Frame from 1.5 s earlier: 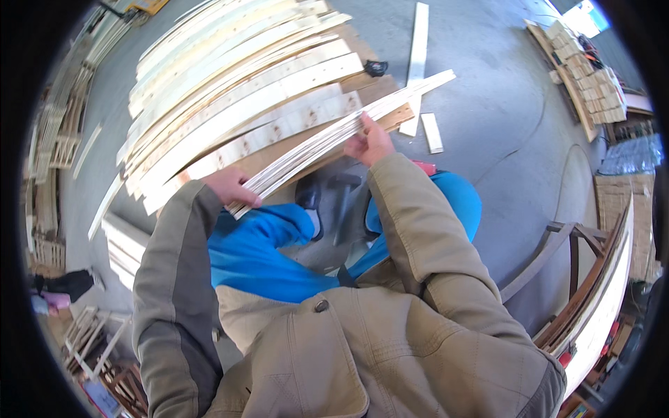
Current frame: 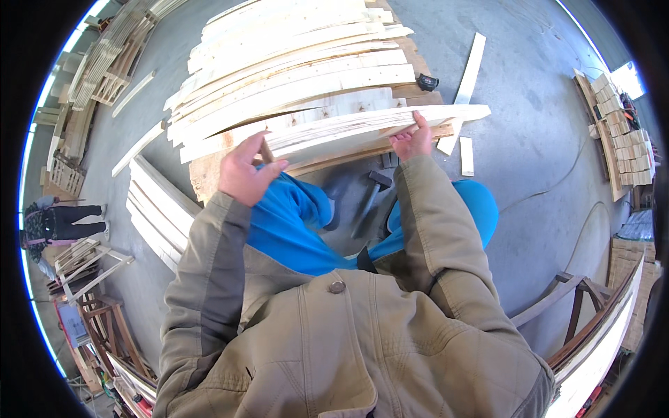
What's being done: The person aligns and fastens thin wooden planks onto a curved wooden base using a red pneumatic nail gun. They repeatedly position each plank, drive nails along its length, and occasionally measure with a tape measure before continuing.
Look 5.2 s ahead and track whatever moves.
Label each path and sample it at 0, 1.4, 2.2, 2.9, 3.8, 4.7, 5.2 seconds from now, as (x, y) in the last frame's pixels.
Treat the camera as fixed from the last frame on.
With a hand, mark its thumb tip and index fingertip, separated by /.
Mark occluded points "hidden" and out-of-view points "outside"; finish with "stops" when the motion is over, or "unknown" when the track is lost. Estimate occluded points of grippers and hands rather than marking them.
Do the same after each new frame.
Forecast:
stack of thin pale wooden planks: (368, 127) (378, 142) (359, 144) (351, 144) (364, 152) (382, 163) (375, 147)
left hand: (282, 165)/(268, 134) (264, 180)/(261, 163) (271, 178)/(271, 166) (272, 182)/(268, 157) (267, 183)/(268, 160) (263, 184)/(264, 161) (262, 184)/(263, 161)
right hand: (416, 111)/(403, 112) (369, 134)/(376, 141) (379, 149)/(369, 126) (378, 151)/(369, 133) (392, 142)/(390, 119) (439, 162)/(442, 137) (362, 150)/(353, 134)

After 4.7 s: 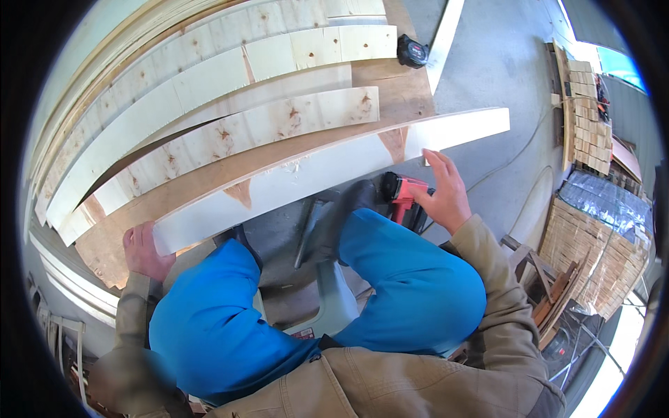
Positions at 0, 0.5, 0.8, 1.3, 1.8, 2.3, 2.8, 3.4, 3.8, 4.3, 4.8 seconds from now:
stack of thin pale wooden planks: (322, 167) (319, 170) (315, 173) (310, 172) (299, 160) (313, 166) (320, 165) (315, 168) (267, 189) (257, 201) (227, 213)
red pneumatic nail gun: (406, 194) (406, 194) (406, 194) (406, 194) (406, 194) (409, 195) (436, 187) (571, 91) (147, 282) (132, 298) (129, 296)
left hand: (166, 248)/(153, 220) (166, 250)/(153, 223) (166, 253)/(154, 223) (166, 249)/(152, 222) (156, 243)/(143, 218) (171, 246)/(153, 223) (174, 242)/(156, 218) (179, 236)/(164, 211) (184, 239)/(168, 213) (187, 232)/(172, 214) (196, 234)/(174, 210)
right hand: (418, 191)/(427, 155) (301, 190)/(282, 165) (297, 180)/(286, 166) (314, 190)/(293, 151) (415, 214)/(427, 210) (393, 211)/(405, 214) (432, 210)/(440, 207) (541, 139)/(537, 108) (231, 292)/(223, 267) (206, 301)/(188, 281) (201, 299)/(193, 284)

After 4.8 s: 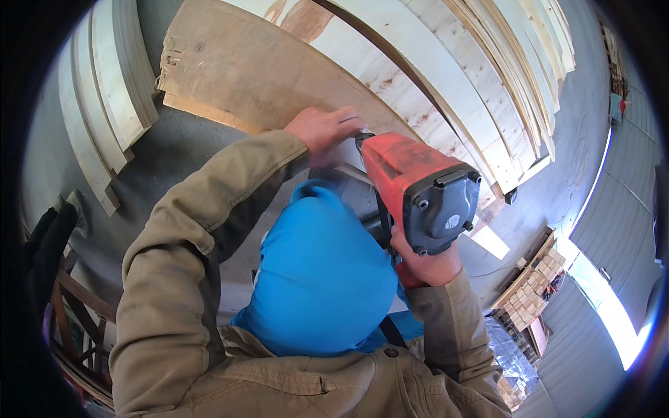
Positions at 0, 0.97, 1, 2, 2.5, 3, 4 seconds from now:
stack of thin pale wooden planks: (418, 188) (415, 173) (415, 173) (448, 201) stops
red pneumatic nail gun: (416, 191) (407, 212) (407, 212) (444, 244) (467, 254) (471, 261) (496, 248)
left hand: (338, 158)/(361, 128) (340, 152)/(362, 128) (340, 152)/(362, 128) (335, 153)/(355, 122) (332, 163)/(370, 129) (345, 164)/(379, 136) (370, 170)/(395, 145)
right hand: (391, 234)/(392, 217) (388, 252)/(382, 227) (389, 252)/(382, 227) (413, 273)/(417, 245) (415, 274)/(437, 242) (420, 283)/(436, 243) (459, 267)/(460, 243)

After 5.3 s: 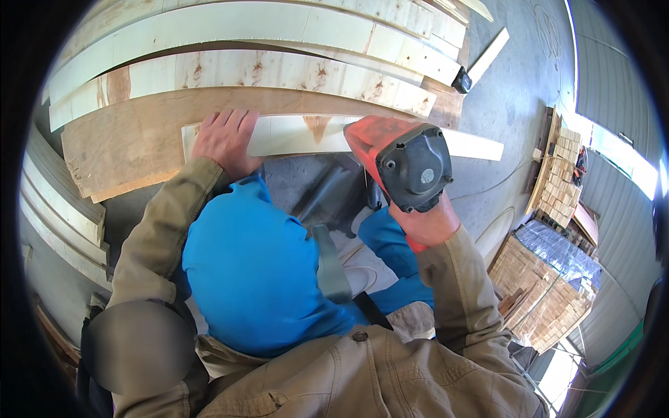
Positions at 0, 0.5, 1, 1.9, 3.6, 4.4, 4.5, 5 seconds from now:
stack of thin pale wooden planks: (366, 134) (367, 134) (371, 133) (371, 134) (346, 128) stops
red pneumatic nail gun: (399, 162) (403, 168) (399, 187) (431, 190) (418, 182) (409, 182) stops
left hand: (254, 150)/(257, 112) (255, 147)/(256, 115) (254, 150)/(255, 110) (255, 146)/(256, 110) (239, 140)/(245, 111) stops
right hand: (388, 201)/(386, 174) (395, 204)/(390, 178) (396, 227)/(395, 199) (423, 222)/(426, 200) (427, 199)/(427, 189) (416, 199)/(420, 191) stops

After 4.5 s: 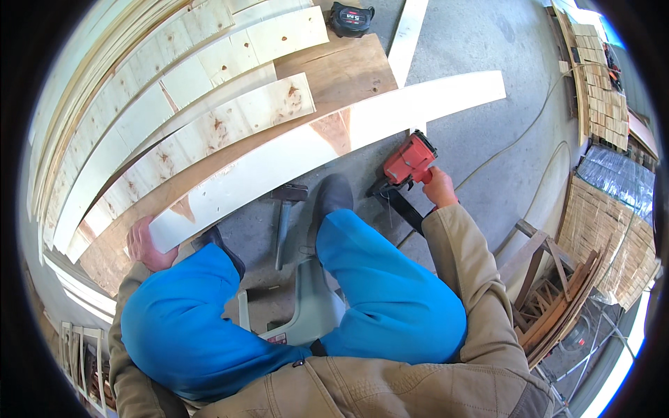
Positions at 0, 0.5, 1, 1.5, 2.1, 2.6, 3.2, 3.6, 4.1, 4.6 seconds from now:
red pneumatic nail gun: (409, 168) (409, 171) (396, 194) (383, 189) (387, 191) (390, 190) (389, 190) (391, 188) stops
right hand: (424, 186)/(428, 173) (427, 187)/(428, 180) (407, 217)/(408, 203) (380, 219)/(385, 213) (379, 217)/(376, 204) (383, 220)/(378, 204) (387, 216)/(386, 206) (390, 219)/(388, 208) (390, 212)/(389, 204) (391, 213)/(388, 204)

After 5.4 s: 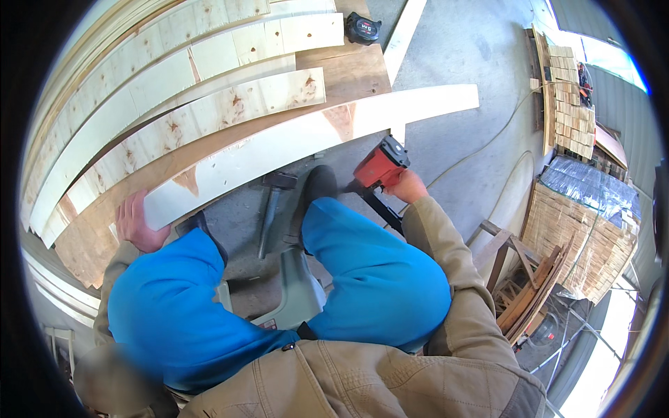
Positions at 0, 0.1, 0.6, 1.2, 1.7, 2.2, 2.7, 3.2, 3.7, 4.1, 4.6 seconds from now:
stack of thin pale wooden planks: (270, 147) (270, 147) (263, 149) (254, 151) (261, 137) (272, 136) (273, 139) (275, 139) (274, 141) stops
right hand: (384, 190)/(389, 178) (387, 188)/(392, 173) (385, 179)/(393, 167) (381, 174)/(388, 161) (398, 193)/(405, 174) (379, 249)/(394, 194) (305, 259)/(300, 205) (299, 260)/(292, 206) (293, 259)/(287, 208) stops

